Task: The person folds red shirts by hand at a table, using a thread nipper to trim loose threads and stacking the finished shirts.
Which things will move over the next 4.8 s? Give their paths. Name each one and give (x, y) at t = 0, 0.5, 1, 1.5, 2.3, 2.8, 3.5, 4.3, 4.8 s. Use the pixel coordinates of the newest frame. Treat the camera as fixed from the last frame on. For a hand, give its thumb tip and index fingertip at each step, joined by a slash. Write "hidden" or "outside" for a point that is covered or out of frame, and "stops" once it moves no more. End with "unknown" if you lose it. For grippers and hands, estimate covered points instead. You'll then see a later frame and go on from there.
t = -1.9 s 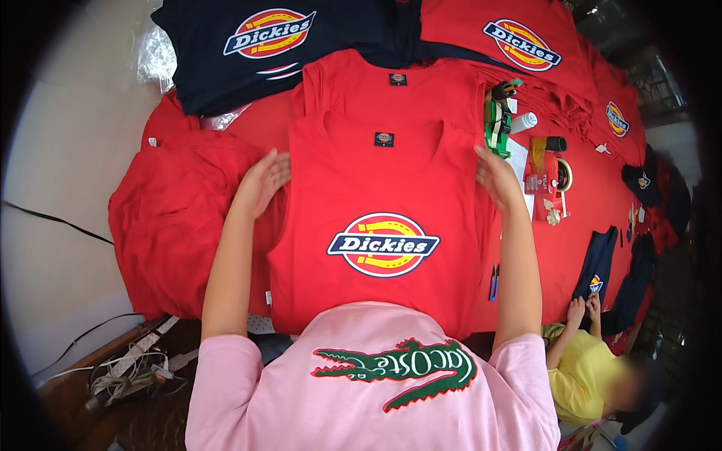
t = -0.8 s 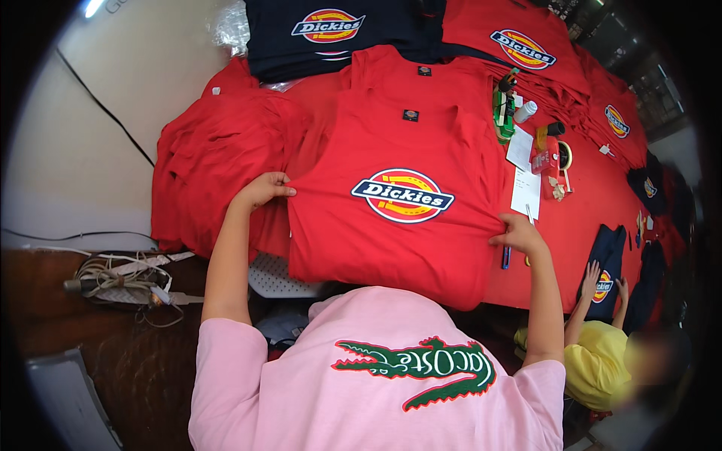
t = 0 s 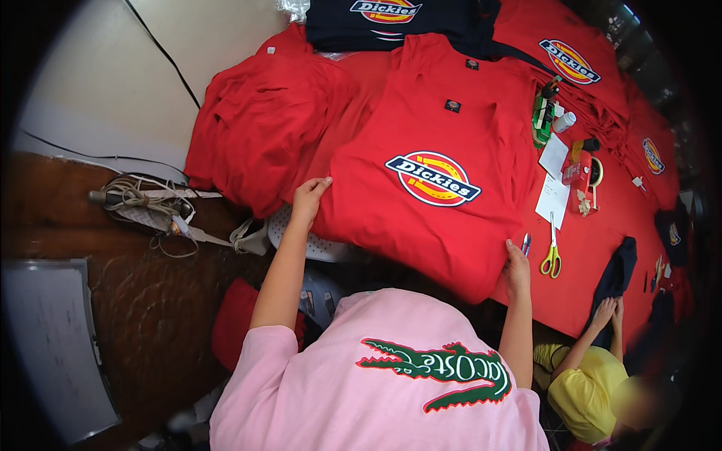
red sleeveless shirt with Dickies logo: (429, 180) (428, 182) (489, 32) (434, 194) (477, 30) (450, 145) (435, 155) (431, 196) (437, 192)
left hand: (329, 178)/(332, 182) (309, 171)/(313, 175) (255, 58)/(253, 32) (263, 90)/(281, 83) outside (359, 51)/(365, 46) (330, 189)/(336, 178) (347, 126)/(345, 124) (369, 113)/(362, 114)
right hand: (510, 241)/(503, 242) (510, 245)/(509, 239) (638, 237)/(644, 224) (622, 193)/(614, 174) unknown

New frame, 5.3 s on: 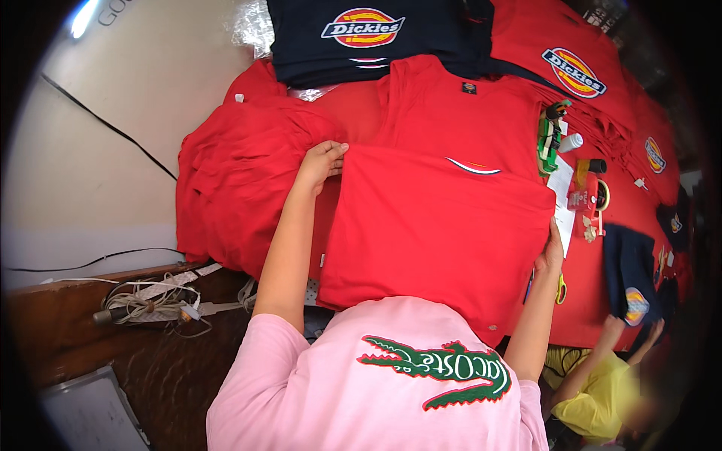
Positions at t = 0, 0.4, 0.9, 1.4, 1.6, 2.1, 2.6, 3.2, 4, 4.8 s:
red sleeveless shirt with Dickies logo: (438, 235) (434, 231) (436, 230) (435, 237) (435, 239) (436, 247) (536, 227) (451, 301) (444, 226) (415, 229)
left hand: (345, 144)/(348, 149) (340, 164)/(346, 169) (342, 195)/(342, 198) (344, 191)/(343, 196) (320, 198)/(324, 198) (340, 183)/(345, 191) (196, 107)/(209, 92) (255, 187)/(268, 188) (333, 264)/(339, 268) (349, 281)/(344, 278)
right hand: (553, 217)/(543, 209) (545, 229)/(535, 224) (548, 232)/(536, 223) (547, 229)/(539, 220) (547, 243)/(540, 232) (539, 241)/(532, 242) (664, 261)/(663, 248) (625, 256)/(611, 253) (540, 292)/(535, 296) (363, 159)/(366, 154)

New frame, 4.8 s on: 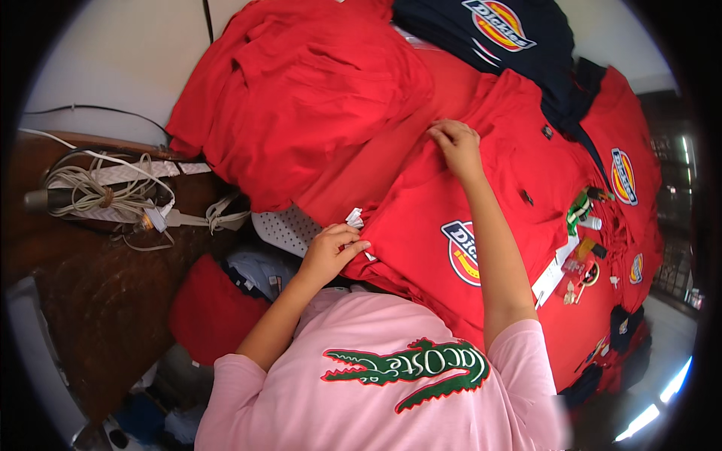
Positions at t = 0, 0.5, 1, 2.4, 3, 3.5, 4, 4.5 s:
red sleeveless shirt with Dickies logo: (457, 225) (459, 223) (462, 227) (457, 232) (449, 238) (445, 213) (474, 220) (465, 226)
left hand: (366, 246)/(359, 240) (366, 252)/(360, 245) (351, 240)/(348, 242) (458, 110)/(454, 110) (470, 121)/(470, 108) (451, 104)/(448, 88) (366, 211)/(360, 205) (342, 227)/(339, 226)
right hand: (435, 132)/(437, 128) (440, 139)/(443, 134) (453, 130)/(459, 118) (519, 301)/(515, 296) (526, 281)/(526, 277) (568, 251)/(568, 247) (494, 314)/(490, 322) (481, 329)/(479, 328)

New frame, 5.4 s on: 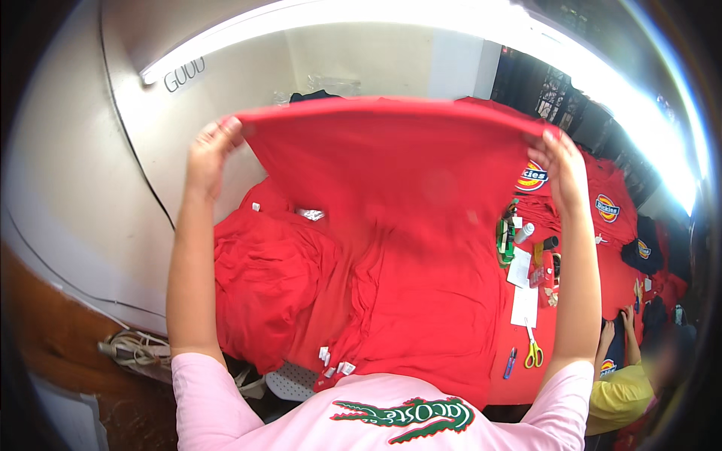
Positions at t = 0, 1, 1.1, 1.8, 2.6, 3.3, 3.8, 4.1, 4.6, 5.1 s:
red sleeveless shirt with Dickies logo: (389, 158) (363, 189) stops
plain red sleeveless shirt: (423, 293) (423, 293) (423, 293) (423, 293) (423, 293) (421, 311) (423, 300) (424, 296) (419, 299) (426, 298)
left hand: (237, 126)/(246, 125) (349, 307)/(349, 299) (354, 318)/(352, 309) (343, 325)/(337, 325) (337, 374)/(340, 367) (326, 378)/(331, 370) (334, 343)/(333, 338) (344, 326)/(336, 321) (324, 353)/(323, 349) (384, 349)/(378, 343)
right hand: (547, 137)/(539, 130) (509, 317)/(512, 307) (511, 327)/(515, 319) (504, 345)/(506, 342) (509, 383)/(519, 370) (509, 407)/(508, 395) (530, 365)/(526, 360) (519, 346)/(512, 348) (512, 354)/(510, 351) (515, 358)/(515, 353)

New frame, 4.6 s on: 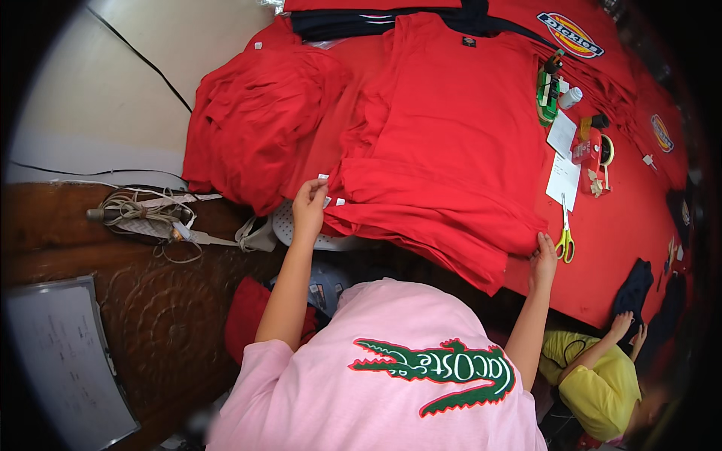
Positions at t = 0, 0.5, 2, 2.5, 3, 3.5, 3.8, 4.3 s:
plain red sleeveless shirt: (446, 147) (452, 144) (456, 145) (422, 197) (444, 197) (446, 200) (440, 203) (426, 213)
left hand: (325, 186)/(325, 182) (385, 176)/(380, 169) (390, 205)/(397, 194) (269, 275)/(274, 263) (353, 178)/(340, 164) (350, 175)/(342, 170) (361, 177)/(354, 170) (363, 191)/(361, 177)
right hand: (541, 233)/(540, 229) (544, 237)/(544, 231) (532, 273)/(535, 282) (487, 339)/(478, 338) (523, 220)/(533, 210) (502, 222)/(506, 220) (478, 222)/(479, 216) (538, 249)/(546, 245)

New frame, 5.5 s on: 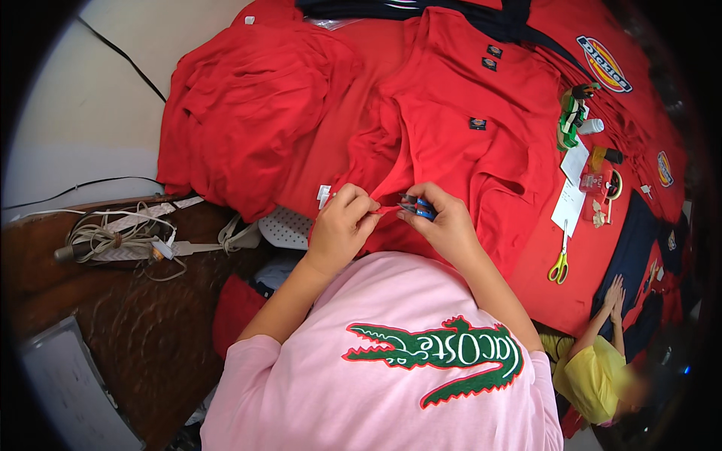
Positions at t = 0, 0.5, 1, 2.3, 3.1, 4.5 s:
plain red sleeveless shirt: (451, 180) (452, 184) (452, 185) (447, 186) (436, 199) (499, 208)
blue thread nipper: (417, 209) (408, 217) (413, 213) (407, 216) (516, 195) (549, 184)
left hand: (378, 217)/(374, 208) (374, 213)/(376, 204) (376, 211)/(375, 204) (380, 220)/(373, 212) (400, 130)/(390, 133) (509, 151)/(517, 157)
right hand: (402, 211)/(410, 202) (399, 225)/(405, 214) (403, 221)/(409, 212) (401, 223)/(406, 214) (500, 182)/(497, 194) (531, 183)/(548, 168)

